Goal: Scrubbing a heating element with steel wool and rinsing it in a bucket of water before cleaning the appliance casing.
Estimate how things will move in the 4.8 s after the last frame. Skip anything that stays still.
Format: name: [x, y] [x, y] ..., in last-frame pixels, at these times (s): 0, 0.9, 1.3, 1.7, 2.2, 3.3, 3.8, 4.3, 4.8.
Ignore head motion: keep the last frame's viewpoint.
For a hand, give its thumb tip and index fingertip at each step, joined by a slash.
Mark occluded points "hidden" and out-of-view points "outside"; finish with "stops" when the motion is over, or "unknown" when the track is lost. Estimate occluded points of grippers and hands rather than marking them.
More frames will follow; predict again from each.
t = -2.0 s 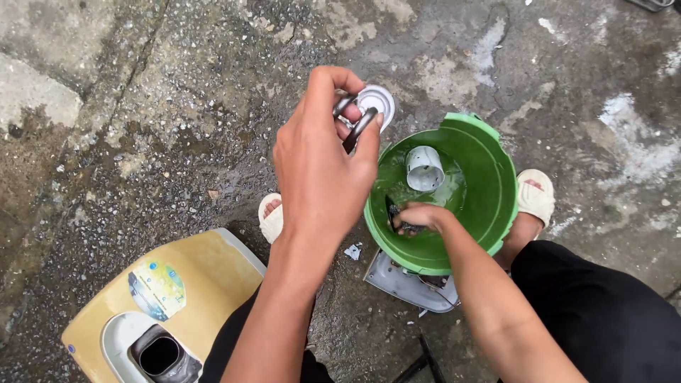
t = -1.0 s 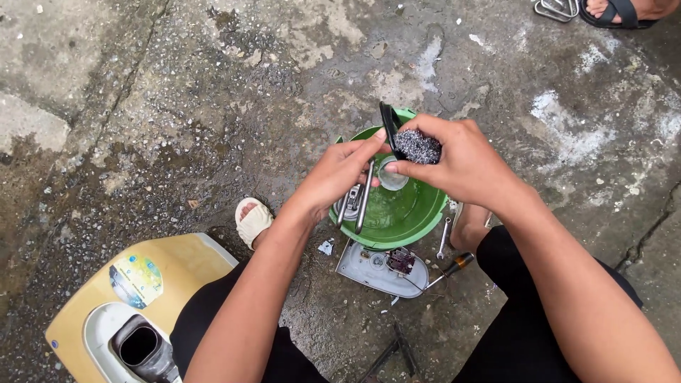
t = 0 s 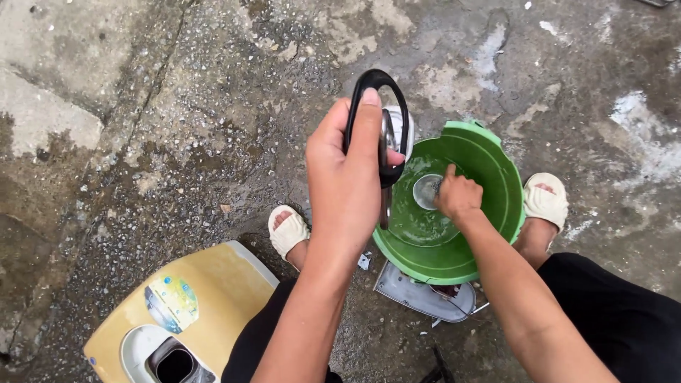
metal heating element with oval flange: [388, 154] [345, 166] [298, 221] [126, 327] outside outside outside outside outside
black oval rubber gasket: [378, 128] [334, 143] [275, 203] [86, 343] [62, 380] outside outside outside outside
steel wool scrubber: hidden hidden hidden [447, 214] [233, 280] [93, 311] [149, 363] [129, 374] [192, 293]
white plastic cup with label: [429, 191] [408, 197] [408, 207] [409, 207] [184, 309] [87, 343] outside outside [159, 309]
left hand: [371, 96]/[381, 134] [319, 116]/[332, 159] [249, 181]/[267, 215] [20, 353]/[79, 345] outside/[73, 382] outside outside outside outside
right hand: [441, 195]/[454, 169] [402, 218]/[423, 177] [418, 202]/[419, 206] [430, 203]/[437, 215] [200, 287]/[213, 272] [82, 353]/[92, 285] outside/[133, 339] outside/[89, 363] [199, 323]/[153, 263]

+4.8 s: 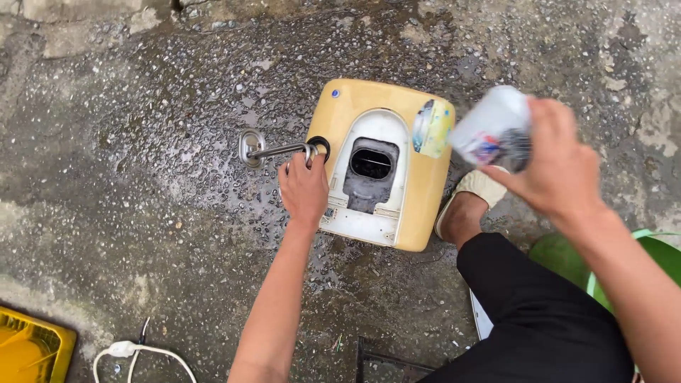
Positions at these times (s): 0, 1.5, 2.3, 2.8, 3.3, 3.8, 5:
black oval rubber gasket: [318, 149] [315, 149] [319, 148] [314, 148] [308, 148] [301, 147] hidden
steel wool scrubber: [515, 148] outside [451, 117] [585, 216] outside hidden hidden
white plastic cup with label: [493, 130] [673, 216] [425, 124] [409, 119] [665, 274] [607, 285] [607, 285]
green plastic bucket: [617, 277] [617, 277] [617, 277] [617, 277] [617, 277] [617, 277] [625, 291]
left hand: [319, 161]/[320, 156] [317, 158]/[318, 152] [320, 159]/[321, 155] [319, 158]/[319, 153] [312, 156]/[307, 150] [305, 155]/[296, 154] unknown
right hand: [478, 167]/[527, 100] outside [417, 144]/[457, 94] [421, 161]/[411, 105] [670, 278]/outside [663, 305]/outside [582, 354]/[586, 349]

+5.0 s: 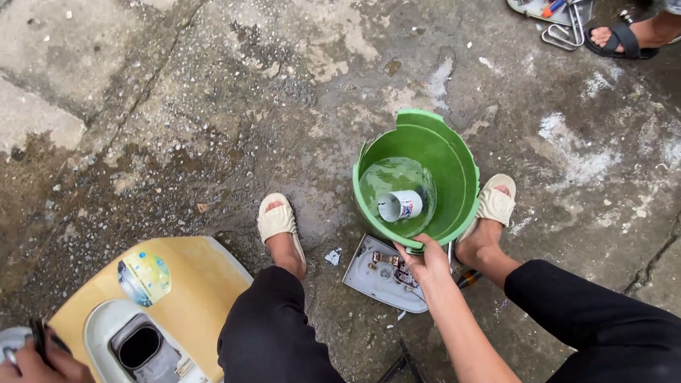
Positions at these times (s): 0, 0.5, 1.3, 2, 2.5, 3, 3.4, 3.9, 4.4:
metal heating element with oval flange: hidden [370, 147] [417, 188] outside outside [81, 365] [124, 353] [124, 366] outside
black oval rubber gasket: hidden [357, 145] [423, 214] outside outside [161, 366] [184, 361] [179, 376] outside
green plastic bucket: [416, 181] [495, 138] [583, 73] [585, 177] hidden hidden hidden hidden hidden
right hand: [438, 249]/[442, 238] [497, 197]/[504, 198] [581, 104]/[569, 112] [318, 219]/[310, 183] outside [187, 303]/[153, 288] [156, 308]/[143, 284] [171, 334]/[161, 306] [262, 316]/[237, 294]

